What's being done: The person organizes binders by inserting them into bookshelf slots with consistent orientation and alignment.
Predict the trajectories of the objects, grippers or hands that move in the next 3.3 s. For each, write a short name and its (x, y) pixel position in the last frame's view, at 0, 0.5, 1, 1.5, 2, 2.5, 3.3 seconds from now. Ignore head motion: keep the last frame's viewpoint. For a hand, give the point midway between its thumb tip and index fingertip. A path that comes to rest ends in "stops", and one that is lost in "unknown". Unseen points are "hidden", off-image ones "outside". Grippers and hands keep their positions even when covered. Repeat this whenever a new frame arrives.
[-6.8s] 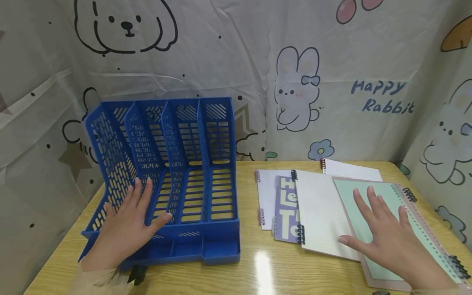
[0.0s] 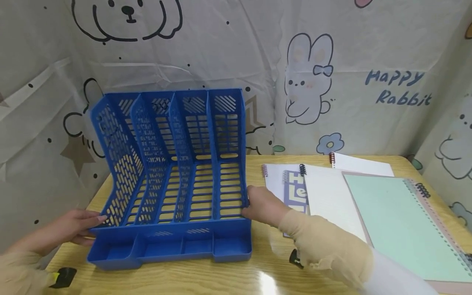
blue plastic file rack: (179, 174) (189, 174) (199, 177) (206, 178) (214, 179) stops
right hand: (240, 204) (249, 206) (258, 210) (263, 211) (273, 212) stops

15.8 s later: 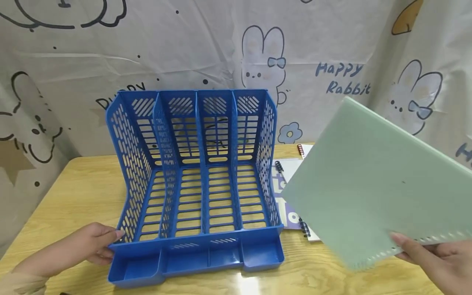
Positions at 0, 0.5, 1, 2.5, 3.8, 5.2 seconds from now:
mint green spiral notebook: (372, 187) (298, 172) (211, 154) (129, 145) (132, 155) (130, 163)

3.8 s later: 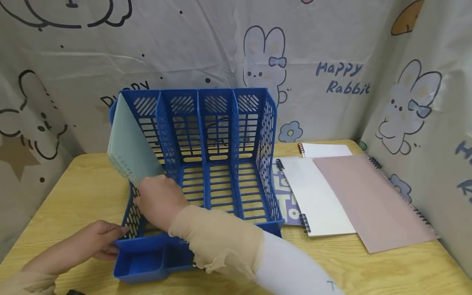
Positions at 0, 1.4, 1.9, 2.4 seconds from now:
right hand: (138, 197) (209, 218) (258, 208) (296, 197)

